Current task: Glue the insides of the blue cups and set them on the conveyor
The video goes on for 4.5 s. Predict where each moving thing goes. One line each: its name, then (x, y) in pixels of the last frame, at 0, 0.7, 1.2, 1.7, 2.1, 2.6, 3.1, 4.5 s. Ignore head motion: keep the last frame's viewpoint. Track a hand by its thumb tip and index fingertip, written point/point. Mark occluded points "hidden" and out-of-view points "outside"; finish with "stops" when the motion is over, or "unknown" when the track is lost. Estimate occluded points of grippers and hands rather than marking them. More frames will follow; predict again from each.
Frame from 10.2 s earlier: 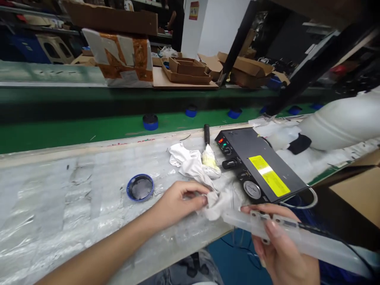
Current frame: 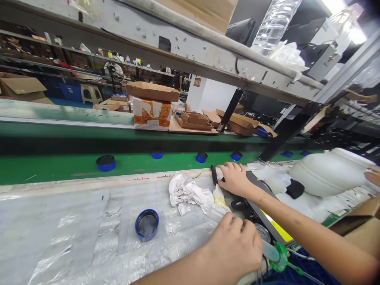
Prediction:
clear glue syringe with green adapter: (252, 240) (241, 199) (244, 196) (260, 217) (252, 202) (254, 207) (238, 189) (258, 222)
left hand: (249, 238)/(249, 236) (233, 204)/(238, 198) (237, 204)/(240, 200) (232, 218)/(245, 205) (223, 207)/(235, 201) (222, 217)/(238, 207) (220, 197)/(224, 193) (284, 268)/(266, 241)
right hand: (211, 174)/(216, 166) (344, 204)/(296, 178) (325, 225)/(292, 216) (314, 211)/(273, 207) (319, 199)/(262, 189) (341, 215)/(271, 185) outside/(242, 278) (370, 279)/(313, 225)

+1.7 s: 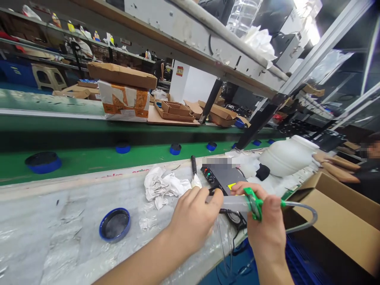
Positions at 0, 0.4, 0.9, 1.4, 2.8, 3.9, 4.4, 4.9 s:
clear glue syringe with green adapter: (227, 203) (221, 190) (220, 196) (207, 179) (225, 208) (239, 235) (235, 214) (238, 214)
left hand: (205, 207)/(217, 193) (196, 198)/(207, 191) (194, 208)/(209, 196) (193, 189)/(197, 184) (245, 246)/(232, 225) (239, 245)/(231, 239) (249, 252)/(230, 218) (219, 233)/(212, 213)
right hand: (269, 193)/(239, 192) (276, 181)/(230, 176) (290, 193)/(238, 172) outside/(209, 264) (307, 243)/(270, 204) unknown

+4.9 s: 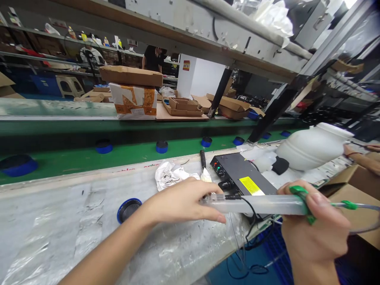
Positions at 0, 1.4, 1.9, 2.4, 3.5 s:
clear glue syringe with green adapter: (249, 204) (237, 219) (237, 223) (248, 237) (246, 247)
left hand: (230, 223)/(222, 204) (222, 221)/(221, 213) (231, 233)/(228, 225) (241, 252)/(235, 248) (255, 284)/(230, 262)
right hand: (303, 189)/(287, 196) (251, 210)/(258, 226) (252, 208)/(264, 230) unknown

